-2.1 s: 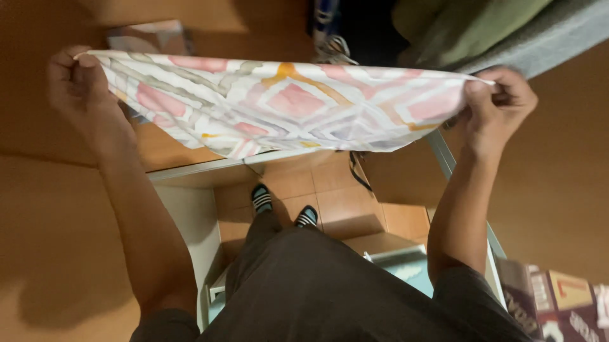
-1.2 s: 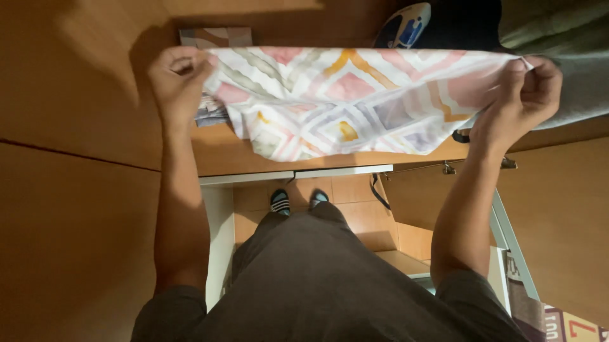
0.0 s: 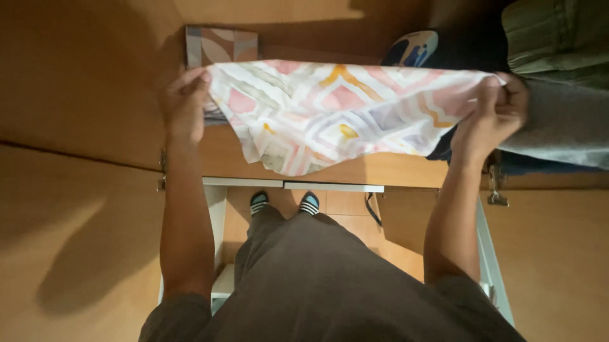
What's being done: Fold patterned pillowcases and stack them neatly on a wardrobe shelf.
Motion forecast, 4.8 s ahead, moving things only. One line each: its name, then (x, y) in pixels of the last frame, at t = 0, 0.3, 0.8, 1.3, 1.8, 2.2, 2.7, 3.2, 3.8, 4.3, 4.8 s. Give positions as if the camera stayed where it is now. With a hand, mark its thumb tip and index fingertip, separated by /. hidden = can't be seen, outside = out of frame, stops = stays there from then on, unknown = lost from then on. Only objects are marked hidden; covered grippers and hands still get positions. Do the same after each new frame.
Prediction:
white pillowcase with pastel diamond pattern: (338, 114) (287, 103) (296, 127) (301, 127) (293, 122) (285, 117) (293, 112) (310, 101) (309, 99) (298, 138) (302, 130)
left hand: (207, 76)/(207, 70) (158, 39)/(149, 39) (207, 86)/(198, 91) (223, 107)/(218, 106) (188, 72)/(195, 63) (267, 82)/(266, 76) (264, 106)/(260, 94) (250, 102)/(246, 99) (247, 90)/(249, 83) (273, 116)/(286, 97) (298, 106)/(303, 89)
right hand: (497, 79)/(498, 78) (454, 81)/(458, 76) (396, 102)/(395, 99) (392, 108)/(395, 103) (406, 104)/(406, 101) (301, 69)/(302, 70) (303, 60)/(303, 59) (418, 24)/(414, 25) (416, 54)/(410, 46) (315, 102)/(312, 98) (311, 87)/(309, 84)

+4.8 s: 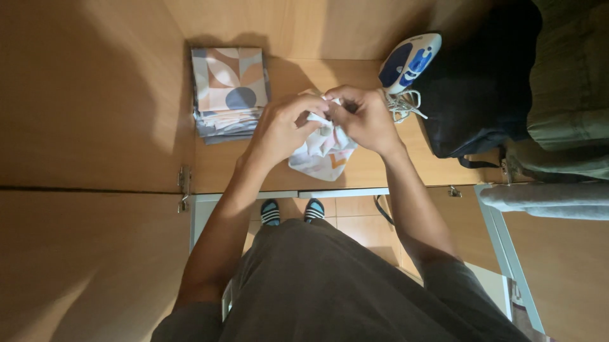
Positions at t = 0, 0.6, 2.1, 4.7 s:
white pillowcase with pastel diamond pattern: (324, 144) (299, 98) (312, 139) (337, 47)
left hand: (319, 122)/(324, 106) (213, 47)/(202, 50) (314, 103)/(316, 93) (185, 57)/(194, 60)
right hand: (330, 102)/(327, 99) (415, 75)/(409, 70) (328, 100)/(322, 93) unknown

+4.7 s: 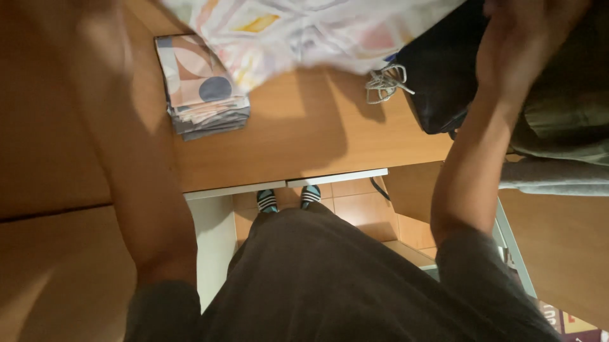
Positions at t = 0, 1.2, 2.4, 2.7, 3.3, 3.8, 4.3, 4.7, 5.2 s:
white pillowcase with pastel diamond pattern: (304, 28) (303, 124) (306, 86) (307, 98) (311, 120) (314, 121) (288, 119) (277, 121) (278, 126)
left hand: (137, 54)/(148, 58) (237, 175)/(241, 175) (271, 65)/(265, 42) (297, 109)/(291, 84) (295, 133)/(285, 111) (316, 149)/(311, 125) (263, 121)/(273, 123) (259, 137)/(250, 126) (261, 132)/(240, 124)

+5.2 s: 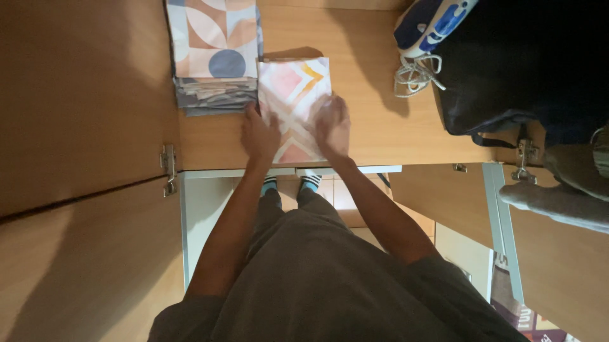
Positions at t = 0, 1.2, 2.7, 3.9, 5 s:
white pillowcase with pastel diamond pattern: (295, 109) (320, 118) (214, 48) (250, 56) (300, 88)
left hand: (276, 114)/(253, 103) (292, 141)/(298, 133) (176, 64)/(173, 55) (263, 92)/(239, 73) (258, 114)/(256, 108)
right hand: (312, 120)/(320, 97) (344, 144)/(335, 131) (232, 14)/(233, 5) (272, 50)/(267, 59) (342, 95)/(341, 94)

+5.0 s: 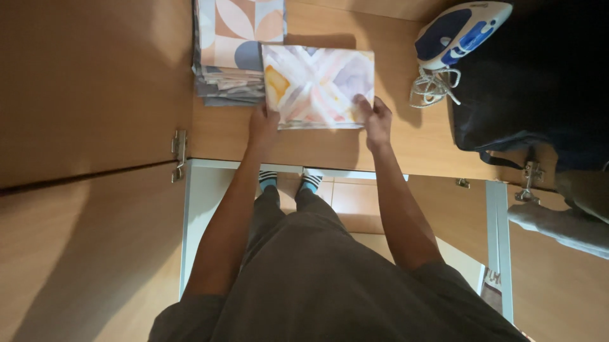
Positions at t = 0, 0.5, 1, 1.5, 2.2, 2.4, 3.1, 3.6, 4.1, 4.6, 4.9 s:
white pillowcase with pastel diamond pattern: (319, 87) (314, 88) (248, 15) (265, 27) (344, 66) (345, 68) (343, 67) (343, 65) (341, 64) (354, 78) (341, 126)
folded peach and blue leaf-pattern pillowcases: (240, 34) (240, 34) (240, 34) (240, 34) (240, 34) (240, 34) (239, 27) (241, 27) (240, 23) (302, 7) (341, 66)
left hand: (274, 109)/(273, 103) (282, 104)/(283, 97) (197, 33)/(188, 8) (223, 58)/(211, 41) (301, 137)/(305, 128) (271, 101)/(271, 106) (239, 57)/(248, 64) (241, 49)/(249, 60) (238, 41)/(247, 46) (305, 36)/(313, 37) (323, 96)/(320, 105)
right hand: (360, 99)/(358, 98) (340, 113)/(340, 104) (294, 53)/(295, 33) (319, 52)/(317, 36) (372, 107)/(365, 83) (392, 105)/(361, 86) (384, 99)/(356, 86) (382, 97)/(352, 85) (369, 93)/(349, 85) (350, 101)/(343, 92) (364, 99)/(345, 95)

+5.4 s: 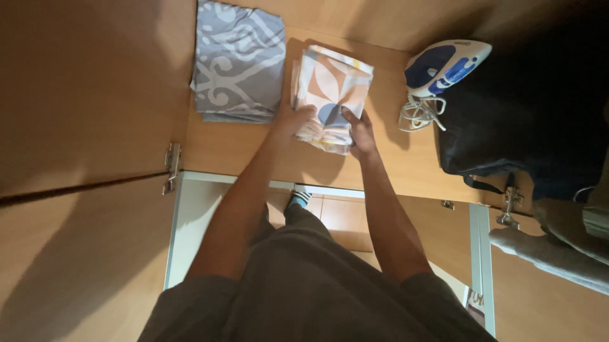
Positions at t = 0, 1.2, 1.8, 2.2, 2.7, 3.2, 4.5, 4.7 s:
white pillowcase with pastel diamond pattern: (333, 144) (249, 112) (241, 111) hidden hidden hidden hidden hidden
folded peach and blue leaf-pattern pillowcases: (332, 93) (241, 57) (244, 52) (244, 52) hidden hidden hidden hidden
left hand: (312, 107)/(302, 96) (249, 113)/(230, 80) (314, 163)/(317, 139) (377, 236)/(395, 224) outside outside outside outside
right hand: (347, 110)/(347, 103) (257, 79)/(269, 59) (328, 145)/(346, 126) (383, 250)/(397, 241) outside outside outside outside

